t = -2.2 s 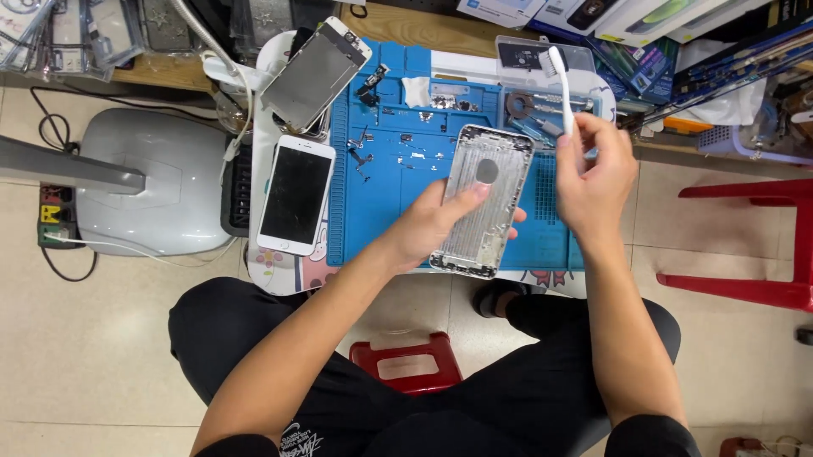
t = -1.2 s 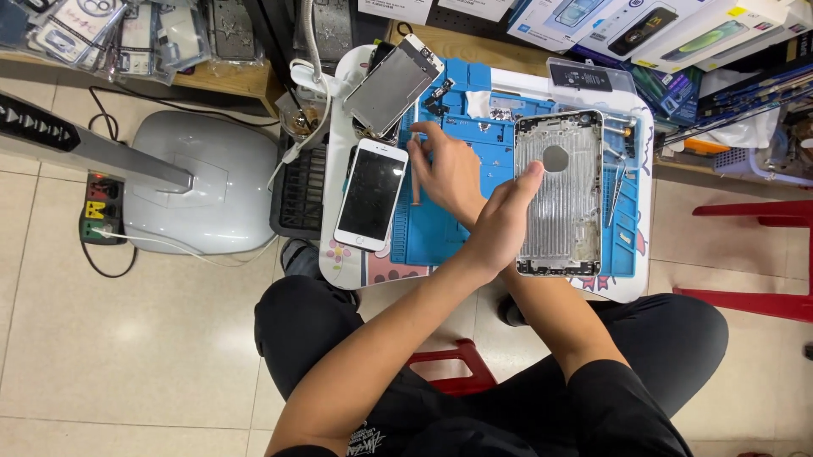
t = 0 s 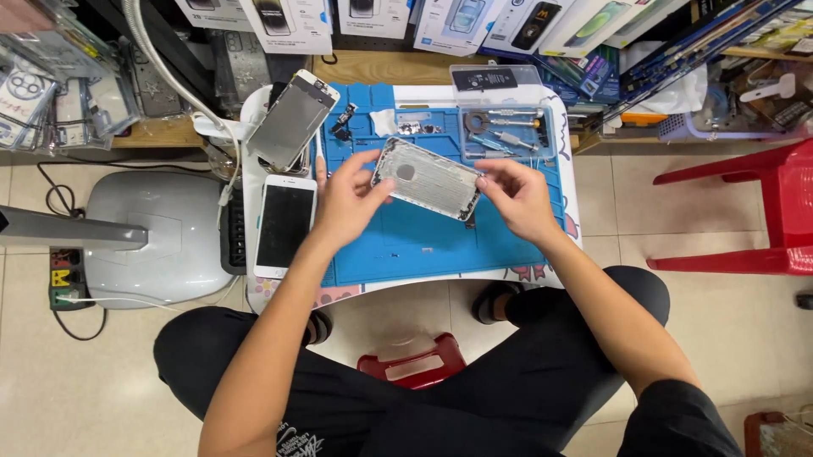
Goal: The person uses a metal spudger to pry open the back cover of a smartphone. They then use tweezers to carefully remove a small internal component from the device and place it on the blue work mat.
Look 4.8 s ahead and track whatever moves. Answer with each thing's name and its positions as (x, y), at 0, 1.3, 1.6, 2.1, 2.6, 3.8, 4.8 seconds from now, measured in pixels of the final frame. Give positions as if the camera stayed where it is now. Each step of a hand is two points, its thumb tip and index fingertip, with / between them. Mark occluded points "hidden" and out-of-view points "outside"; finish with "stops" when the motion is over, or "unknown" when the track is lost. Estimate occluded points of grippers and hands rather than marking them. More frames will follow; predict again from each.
silver phone back housing: (428, 180) (413, 234) (417, 231) (413, 229) (433, 251) (439, 265) (404, 236)
metal tweezers: (530, 178) (530, 178) (535, 177) (540, 146) (422, 161) (403, 154) (453, 190)
left hand: (392, 181)/(383, 152) (412, 195)/(411, 174) (412, 191)/(416, 178) (409, 190)/(405, 176) (434, 208)/(437, 194) (444, 216)/(450, 204) (410, 202)/(417, 182)
right hand: (479, 180)/(475, 166) (536, 155)/(552, 157) (537, 168)/(544, 171) (539, 163)/(547, 149) (421, 163)/(416, 153) (403, 153)/(397, 153) (445, 189)/(441, 187)

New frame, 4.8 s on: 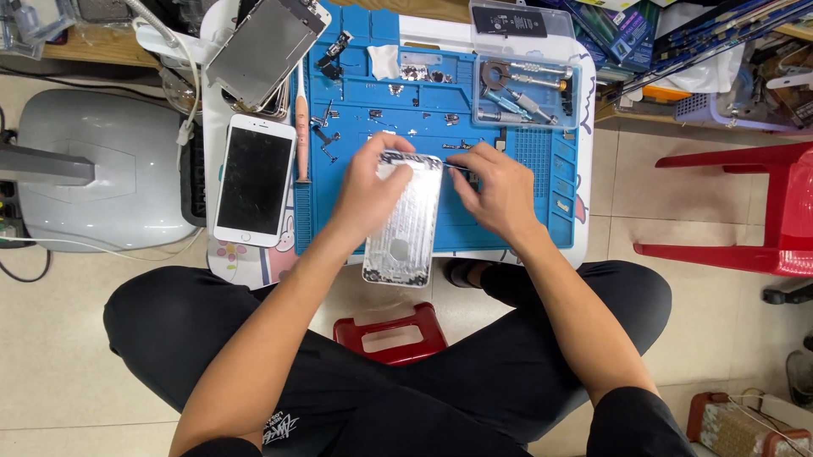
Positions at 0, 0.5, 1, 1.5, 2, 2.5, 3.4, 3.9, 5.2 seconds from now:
silver phone back housing: (403, 220) (390, 197) (401, 210) (409, 218) stops
left hand: (413, 180)/(423, 157) (387, 149)/(406, 143) (408, 165)/(417, 136) (417, 181)/(422, 157) (411, 164)/(423, 158) (411, 162)/(423, 155) (414, 165)/(426, 161) (414, 162)/(424, 159) (419, 168)/(429, 161)

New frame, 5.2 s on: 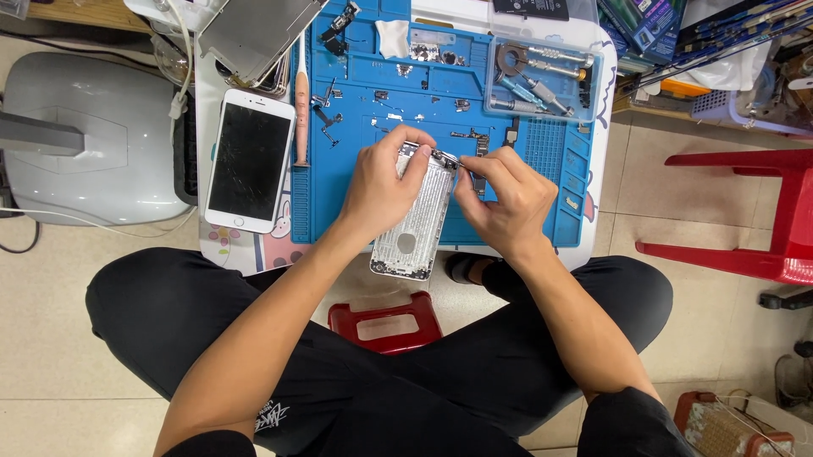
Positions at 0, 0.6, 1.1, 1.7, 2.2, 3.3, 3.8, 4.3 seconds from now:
metal tweezers: (464, 166) (466, 166) (463, 166) (464, 162) (485, 139) (462, 150) (456, 154) (484, 129)
left hand: (425, 156)/(436, 149) (423, 166)/(432, 136) (426, 169)/(437, 144) (423, 166)/(437, 144) (426, 160)/(441, 164) (438, 168)/(445, 162) (436, 174)/(435, 172) (424, 162)/(432, 159)
right hand: (464, 163)/(460, 161) (464, 163)/(460, 160) (462, 164)/(458, 161) (464, 162)/(459, 153) (494, 148)/(463, 129) (462, 159)/(450, 167) (458, 166)/(447, 175) (492, 151)/(470, 155)

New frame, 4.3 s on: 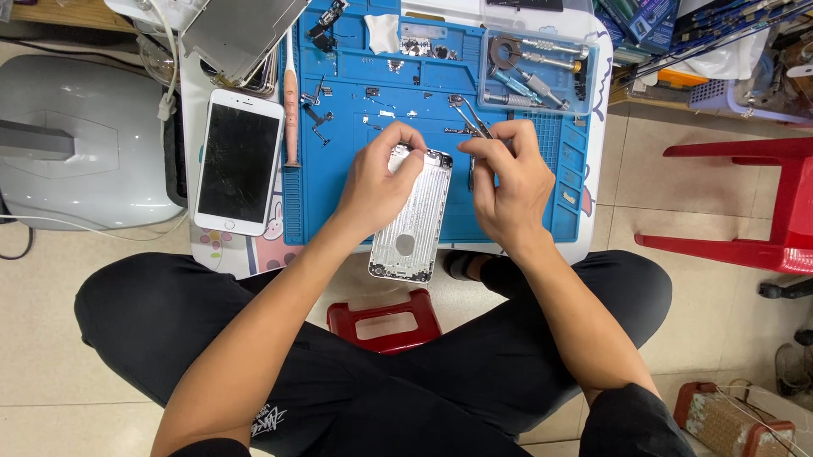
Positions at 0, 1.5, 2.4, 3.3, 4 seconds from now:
silver phone back housing: (410, 213) (408, 214) (411, 208) (371, 164) (376, 172)
metal tweezers: (476, 124) (467, 154) (474, 159) (443, 159) (453, 157)
left hand: (416, 160)/(425, 156) (409, 171)/(431, 149) (421, 170)/(432, 143) (368, 109)/(387, 110) (396, 134)/(402, 124)
right hand: (485, 147)/(463, 152) (446, 158)/(450, 184) (457, 155)/(460, 186) (448, 163)/(445, 154) (451, 156)/(447, 154)

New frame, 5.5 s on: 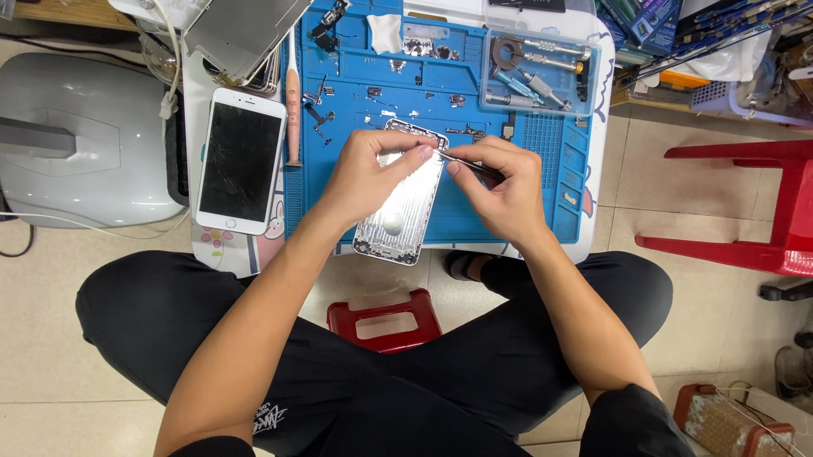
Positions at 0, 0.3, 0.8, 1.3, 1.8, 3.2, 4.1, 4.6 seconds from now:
silver phone back housing: (400, 193) (402, 193) (406, 210) (407, 209) (406, 210) (408, 200) stops
metal tweezers: (467, 164) (466, 163) (457, 153) (454, 157) (446, 163) (453, 156) stops
left hand: (430, 150)/(436, 141) (432, 149)/(436, 139) (428, 176)/(434, 150) (426, 175)/(415, 121) (427, 183)/(421, 141) (418, 142)/(423, 141) (421, 149)/(427, 147) (419, 160)/(404, 126)

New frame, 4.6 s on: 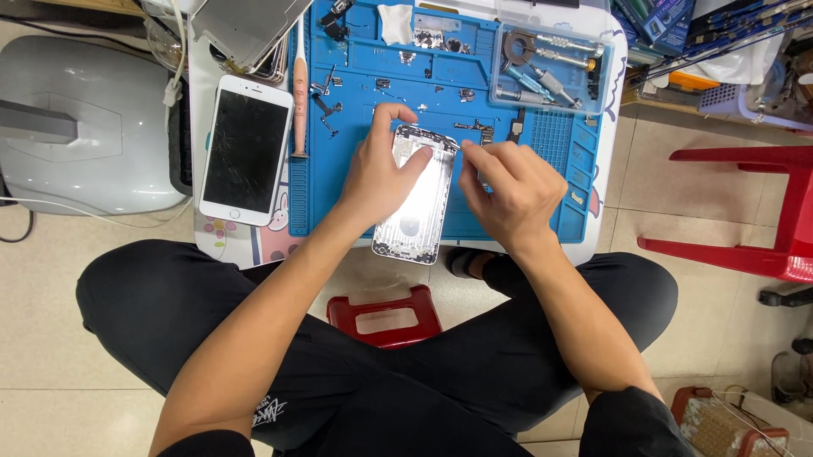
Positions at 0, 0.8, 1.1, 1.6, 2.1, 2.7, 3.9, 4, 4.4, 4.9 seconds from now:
metal tweezers: (467, 150) (455, 153) (452, 154) stops
left hand: (427, 155)/(413, 120) (427, 163)/(433, 132) (431, 170)/(442, 143) (430, 161)/(440, 144) (424, 147)/(436, 152) (424, 140)/(421, 171) (429, 142)/(422, 172) (427, 145)/(429, 169) (424, 146)/(421, 171) (423, 146)/(416, 173)

